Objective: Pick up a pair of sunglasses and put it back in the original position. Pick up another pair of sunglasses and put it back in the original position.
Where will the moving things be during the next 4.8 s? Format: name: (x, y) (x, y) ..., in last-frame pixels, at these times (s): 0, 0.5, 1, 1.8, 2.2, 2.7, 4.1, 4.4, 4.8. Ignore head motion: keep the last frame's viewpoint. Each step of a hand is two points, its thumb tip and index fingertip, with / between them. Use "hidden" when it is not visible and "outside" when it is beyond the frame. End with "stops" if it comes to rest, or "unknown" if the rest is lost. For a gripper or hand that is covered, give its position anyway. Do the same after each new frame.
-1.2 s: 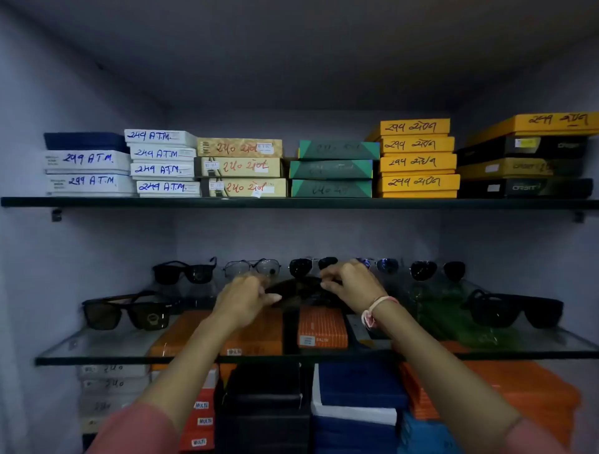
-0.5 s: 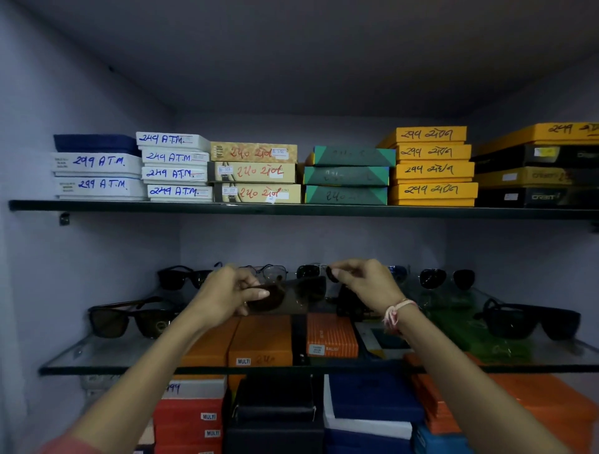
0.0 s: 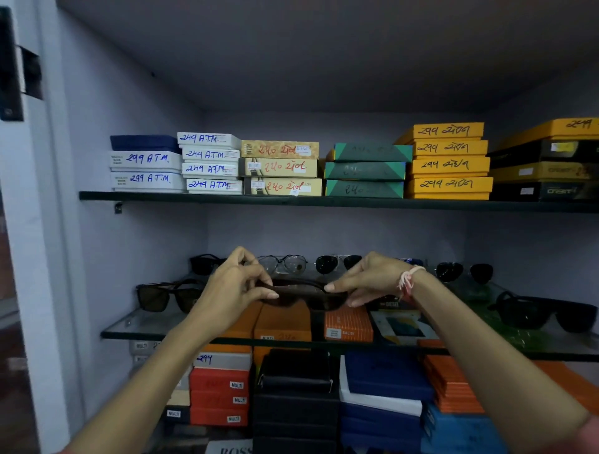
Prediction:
brown-tinted sunglasses: (302, 295) (288, 283) (271, 285) (266, 298) stops
black sunglasses: (374, 286) (374, 286) (374, 286) (374, 286) (374, 286) (361, 284) (374, 287) (363, 295) (362, 296)
left hand: (277, 296)/(272, 289) (267, 274)/(252, 276) (240, 270)/(234, 276) (247, 282)/(225, 280) (316, 257)/(318, 261) (333, 273)/(336, 270) (328, 269)/(316, 271) (324, 281)/(310, 279) (326, 276)/(307, 270)
right hand: (329, 287)/(335, 292) (312, 264)/(319, 268) (305, 260)/(316, 270) (292, 279)/(317, 292) (391, 267)/(407, 278) (355, 289)/(371, 291) (388, 266)/(390, 274) (382, 284)/(386, 290) (392, 261)/(402, 281)

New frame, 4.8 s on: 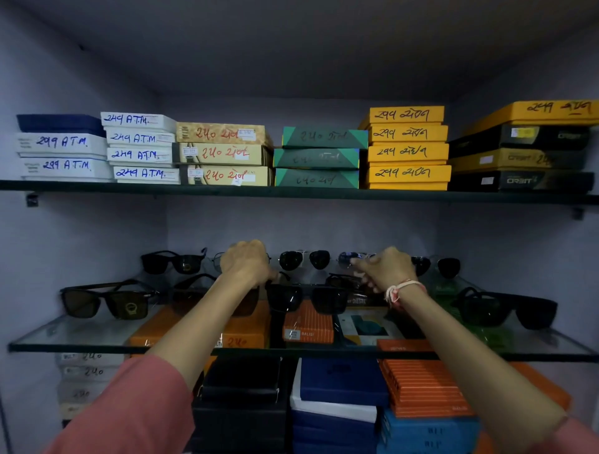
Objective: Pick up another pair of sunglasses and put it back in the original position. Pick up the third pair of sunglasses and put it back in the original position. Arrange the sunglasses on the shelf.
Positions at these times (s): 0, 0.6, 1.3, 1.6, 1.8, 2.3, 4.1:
dark thin-framed sunglasses: (354, 284) (367, 282) (381, 271) (406, 283) (410, 288) (404, 292) (400, 295)
left hand: (281, 274)/(260, 268) (313, 272)/(290, 275) (349, 254)/(340, 246) (378, 276)/(369, 273) (391, 288)/(376, 290) (380, 273)/(361, 275) unknown
right hand: (353, 256)/(362, 278) (379, 271)/(382, 276) (395, 266)/(396, 264) (420, 268)/(421, 267) (422, 262)/(425, 262) (425, 277)/(442, 276) unknown

